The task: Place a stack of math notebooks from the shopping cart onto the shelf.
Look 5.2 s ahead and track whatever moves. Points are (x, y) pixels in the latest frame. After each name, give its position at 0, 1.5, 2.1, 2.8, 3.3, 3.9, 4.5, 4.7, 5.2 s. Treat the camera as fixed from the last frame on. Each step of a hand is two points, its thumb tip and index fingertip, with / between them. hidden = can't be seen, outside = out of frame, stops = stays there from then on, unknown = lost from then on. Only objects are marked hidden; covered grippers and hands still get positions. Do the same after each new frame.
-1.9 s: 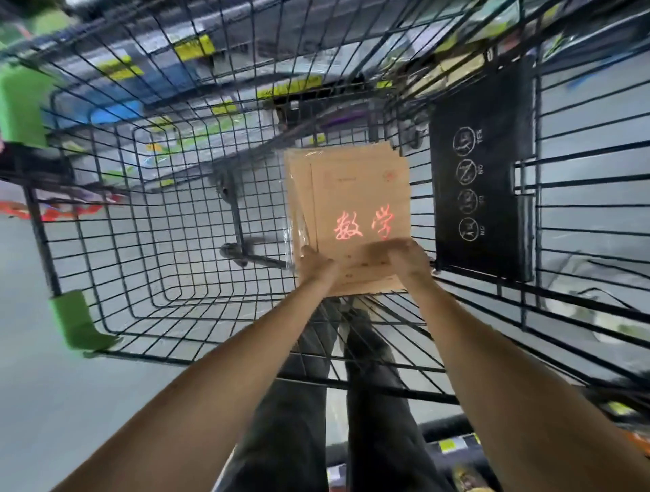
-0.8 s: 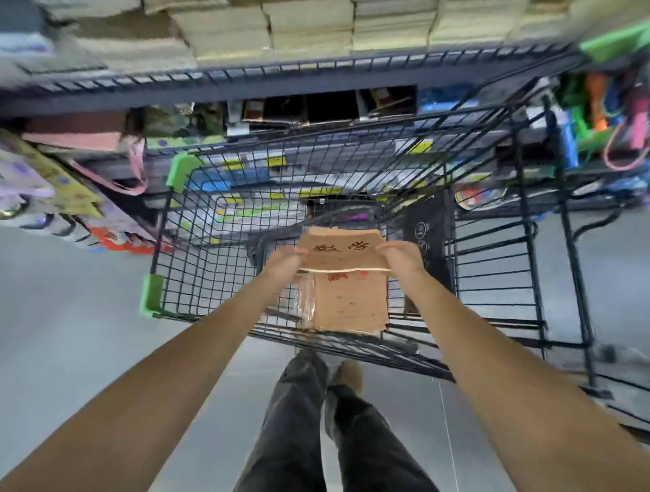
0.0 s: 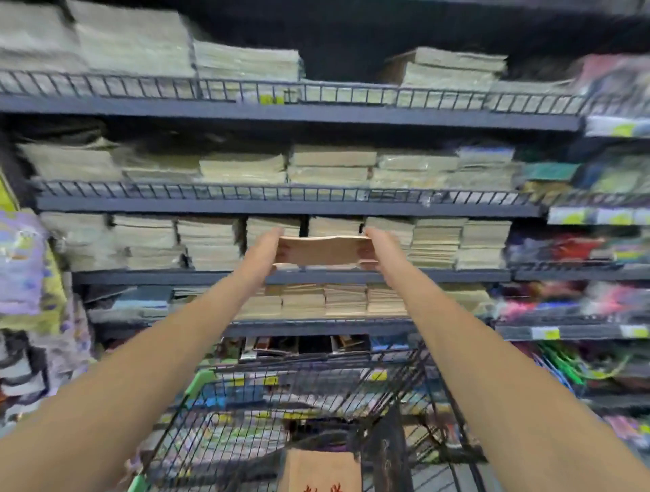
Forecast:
brown math notebook stack: (324, 250) (240, 32) (246, 51) stops
left hand: (281, 233)/(291, 249) (198, 13)/(199, 12) (205, 40)/(209, 37) (228, 78)/(212, 53) (300, 221)/(295, 219) (316, 441)/(312, 449) outside outside outside
right hand: (359, 237)/(358, 246) (279, 21)/(291, 22) (282, 46)/(295, 54) (297, 77)/(304, 70) (346, 222)/(339, 223) (366, 437)/(360, 442) outside outside outside

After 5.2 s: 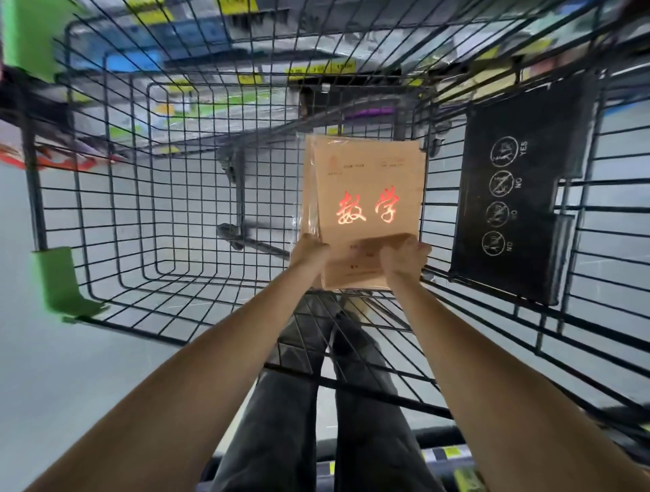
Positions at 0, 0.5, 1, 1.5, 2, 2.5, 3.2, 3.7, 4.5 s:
brown math notebook stack: (368, 213) (358, 217) (478, 306) hidden hidden hidden hidden hidden hidden
left hand: (323, 253)/(327, 253) (310, 241)/(313, 247) (348, 220)/(350, 213) unknown
right hand: (390, 255)/(407, 242) (397, 246)/(396, 240) (477, 228)/(465, 214) unknown

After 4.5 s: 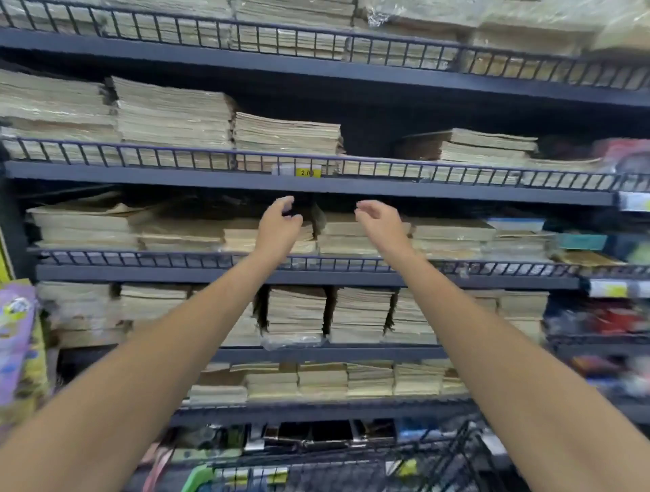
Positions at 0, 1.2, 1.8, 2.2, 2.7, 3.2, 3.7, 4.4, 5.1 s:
brown math notebook stack: outside outside outside outside outside outside (382, 427) (404, 209) (305, 122)
left hand: (296, 211)/(289, 193) outside outside outside outside outside (337, 447)/(345, 430) (341, 231)/(358, 218) (252, 114)/(264, 107)
right hand: (357, 210)/(354, 203) outside outside outside outside outside (425, 422)/(417, 418) (483, 220)/(457, 214) (362, 121)/(351, 118)

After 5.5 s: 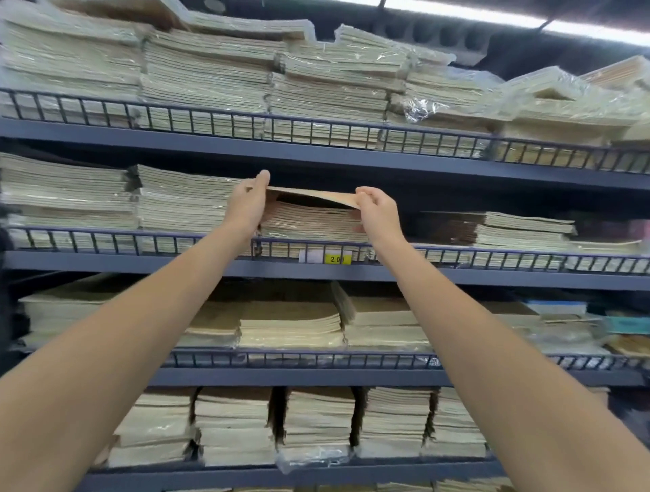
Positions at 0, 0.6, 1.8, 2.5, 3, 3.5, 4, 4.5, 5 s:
brown math notebook stack: (313, 195) (311, 203) hidden hidden hidden hidden hidden hidden (368, 234)
brown math notebook stack: outside outside outside outside outside outside outside outside (481, 434)
left hand: (263, 174)/(268, 185) (290, 217)/(274, 215) outside outside outside outside outside outside (394, 444)/(398, 414)
right hand: (360, 194)/(352, 190) (363, 212)/(362, 210) outside outside outside outside outside outside (538, 393)/(516, 384)

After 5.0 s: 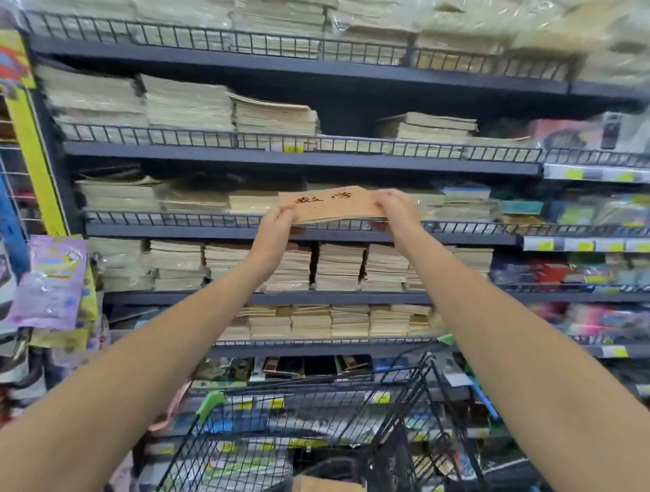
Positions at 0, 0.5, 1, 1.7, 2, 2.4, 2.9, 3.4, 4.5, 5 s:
brown math notebook stack: (331, 204) (304, 108) (292, 98) (277, 104) stops
brown math notebook stack: (331, 485) (331, 485) (331, 485) (331, 485) (331, 485) (331, 485) (331, 485) (331, 485) (321, 476) (321, 436)
left hand: (292, 211)/(300, 206) (265, 104)/(271, 105) (256, 82)/(262, 86) (249, 101)/(235, 95) (270, 133)/(260, 131) (310, 205)/(300, 205) (332, 361)/(320, 361) outside outside outside/(293, 487)
right hand: (375, 198)/(368, 197) (362, 120)/(351, 117) (331, 102)/(324, 100) (322, 101)/(317, 114) (326, 131)/(322, 135) (344, 205)/(339, 211) (362, 357)/(358, 362) outside outside outside

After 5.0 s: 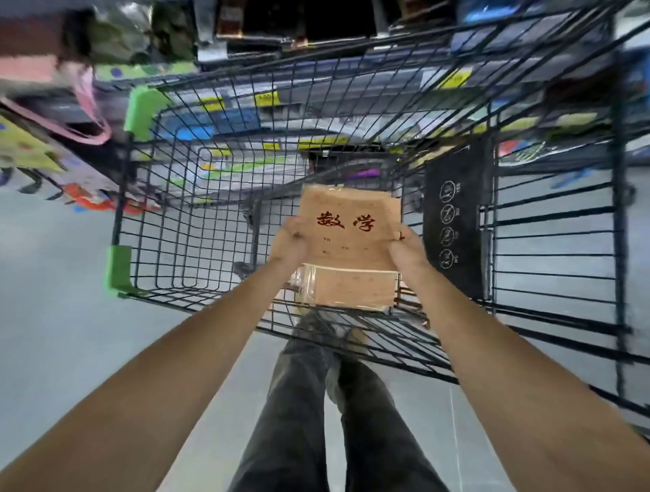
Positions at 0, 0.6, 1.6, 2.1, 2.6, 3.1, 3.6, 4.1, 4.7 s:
left hand: (302, 236)/(305, 222) (317, 89)/(331, 88) unknown
right hand: (385, 246)/(379, 228) (512, 79)/(500, 74) unknown

